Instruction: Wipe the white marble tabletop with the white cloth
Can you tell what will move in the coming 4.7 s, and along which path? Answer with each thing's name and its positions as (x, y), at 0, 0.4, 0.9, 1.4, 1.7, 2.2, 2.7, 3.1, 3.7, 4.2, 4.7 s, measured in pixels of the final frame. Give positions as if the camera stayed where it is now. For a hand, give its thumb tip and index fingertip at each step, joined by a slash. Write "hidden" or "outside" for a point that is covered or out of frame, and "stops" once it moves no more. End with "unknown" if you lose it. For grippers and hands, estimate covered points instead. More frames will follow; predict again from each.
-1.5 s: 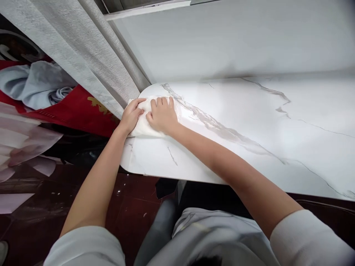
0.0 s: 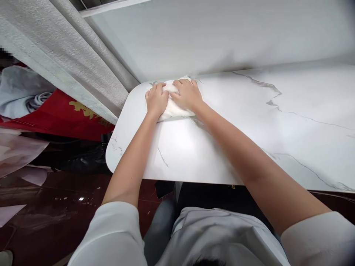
white cloth: (173, 100) (173, 90) (174, 87) (177, 106) (182, 127) (207, 160) (210, 120) (210, 93) (210, 84) (216, 102) (229, 145)
left hand: (164, 93)/(169, 86) (166, 81)/(171, 76) (167, 78)/(169, 73) (169, 100)/(174, 91) (172, 121)/(177, 109) (197, 154)/(202, 135) (207, 110)/(212, 99) (207, 83)/(209, 77) (210, 73)/(212, 68) (211, 94)/(214, 85) (225, 135)/(226, 120)
right hand: (173, 92)/(173, 88) (176, 80)/(175, 79) (176, 77)/(176, 76) (180, 99)/(179, 93) (185, 120)/(182, 114) (211, 157)/(204, 139) (213, 110)/(210, 102) (214, 77)/(210, 81) (213, 74)/(208, 72) (222, 93)/(217, 87) (240, 137)/(231, 123)

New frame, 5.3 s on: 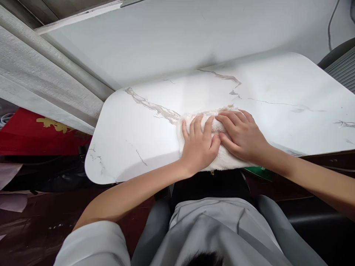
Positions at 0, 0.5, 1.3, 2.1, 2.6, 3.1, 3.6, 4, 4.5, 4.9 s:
white cloth: (217, 140) (213, 92) (209, 78) (222, 113) (245, 143) (253, 122) (248, 88) (251, 74) (254, 69) (269, 83)
left hand: (214, 133)/(215, 117) (208, 85)/(211, 78) (209, 69)/(209, 61) (216, 105)/(216, 95) (241, 134)/(239, 118) (253, 111)/(251, 99) (249, 74)/(246, 71) (251, 63)/(254, 57) (253, 57)/(254, 53) (271, 71)/(268, 64)
right hand: (220, 132)/(209, 120) (212, 82)/(210, 80) (207, 66)/(204, 63) (227, 104)/(220, 97) (252, 135)/(244, 120) (261, 113)/(253, 102) (253, 79)/(249, 72) (258, 63)/(254, 58) (260, 55)/(257, 52) (275, 75)/(272, 65)

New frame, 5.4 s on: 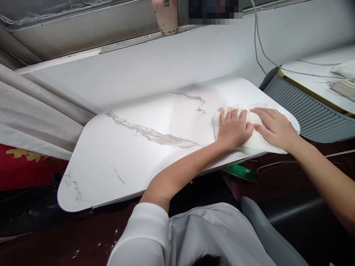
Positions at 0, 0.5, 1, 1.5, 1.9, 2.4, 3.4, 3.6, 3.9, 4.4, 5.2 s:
white cloth: (250, 132) (237, 148) (213, 115) (202, 97) (198, 94) (199, 106) (192, 158) (185, 151) (171, 122) (164, 104) (165, 119)
left hand: (246, 122)/(245, 113) (238, 139)/(236, 127) (210, 107)/(211, 101) (198, 90)/(199, 86) (195, 87)/(198, 83) (194, 100)/(196, 94) (189, 154)/(190, 140) (181, 144)/(182, 132) (166, 115)/(169, 108) (160, 97)/(163, 93) (159, 113)/(162, 106)
right hand: (253, 124)/(248, 113) (241, 141)/(238, 127) (214, 108)/(212, 101) (201, 88)/(200, 87) (201, 86)/(199, 84) (201, 100)/(198, 94) (192, 156)/(191, 138) (184, 144)/(183, 130) (171, 116)/(170, 109) (161, 95)/(164, 94) (165, 113)/(165, 107)

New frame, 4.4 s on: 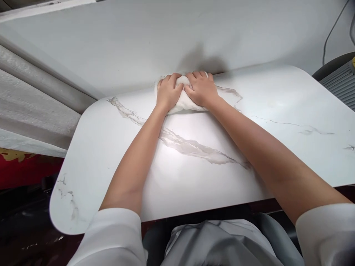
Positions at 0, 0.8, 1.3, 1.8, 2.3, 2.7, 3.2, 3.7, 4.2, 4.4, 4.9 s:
white cloth: (184, 94) (186, 115) (182, 172) (171, 172) (152, 118) (147, 103) (146, 100) (143, 132) (123, 200) (120, 205) (103, 155)
left hand: (181, 84)/(184, 79) (179, 107)/(183, 97) (177, 167)/(176, 148) (166, 167)/(166, 148) (146, 112)/(149, 102) (141, 95)/(145, 88) (140, 93)/(145, 85) (135, 125)/(139, 114) (115, 196)/(119, 173) (110, 202)/(114, 178) (91, 148)/(97, 134)
right hand: (184, 82)/(186, 80) (189, 108)/(187, 99) (185, 169)/(182, 146) (173, 169)/(171, 148) (152, 111)/(153, 104) (145, 90)/(149, 90) (146, 88)/(149, 87) (143, 126)/(144, 115) (118, 203)/(120, 173) (113, 208)/(115, 178) (96, 149)/(101, 138)

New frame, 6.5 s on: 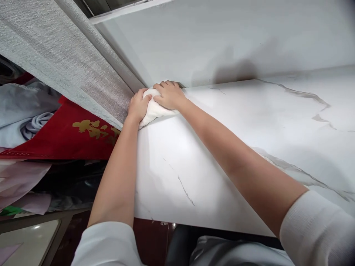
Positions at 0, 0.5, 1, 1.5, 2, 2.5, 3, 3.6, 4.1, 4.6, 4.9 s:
white cloth: (155, 106) (151, 126) (146, 189) (161, 178) (179, 114) (181, 102) (186, 110) (223, 193) (238, 169) (225, 104) (225, 96)
left hand: (149, 96)/(150, 91) (145, 120)/(146, 109) (139, 184)/(141, 162) (156, 169)/(155, 150) (175, 106)/(173, 96) (178, 90)/(178, 83) (182, 101)/(181, 92) (216, 182)/(213, 156) (233, 157)/(230, 136) (226, 92)/(223, 85) (228, 82)/(221, 77)
right hand: (154, 95)/(155, 90) (152, 122)/(152, 112) (147, 191)/(146, 165) (164, 176)/(161, 159) (182, 106)/(178, 100) (186, 90)/(183, 85) (193, 101)/(188, 94) (233, 194)/(219, 164) (248, 165)/(234, 144) (236, 95)/(228, 85) (236, 81)/(228, 78)

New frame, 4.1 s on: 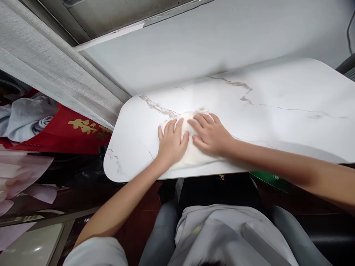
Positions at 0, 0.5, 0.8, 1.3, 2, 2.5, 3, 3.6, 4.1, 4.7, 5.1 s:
white cloth: (190, 141) (187, 99) (187, 92) (196, 101) (233, 161) (231, 146) (222, 93) (222, 86) (238, 111) (279, 162) (282, 144)
left hand: (184, 132)/(184, 120) (184, 89)/(183, 84) (185, 81)/(183, 78) (190, 94)/(189, 88) (229, 153)/(222, 134) (227, 136)/(222, 120) (218, 84)/(217, 77) (217, 76)/(217, 71) (234, 100)/(229, 91) (281, 156)/(271, 133) (284, 136)/(277, 117)
right hand: (193, 135)/(186, 124) (190, 90)/(186, 84) (189, 80)/(187, 79) (199, 96)/(194, 88) (238, 158)/(231, 138) (234, 138)/(228, 124) (225, 84)/(221, 78) (226, 73)/(224, 71) (244, 101)/(238, 93) (285, 158)/(276, 135) (285, 135)/(278, 119)

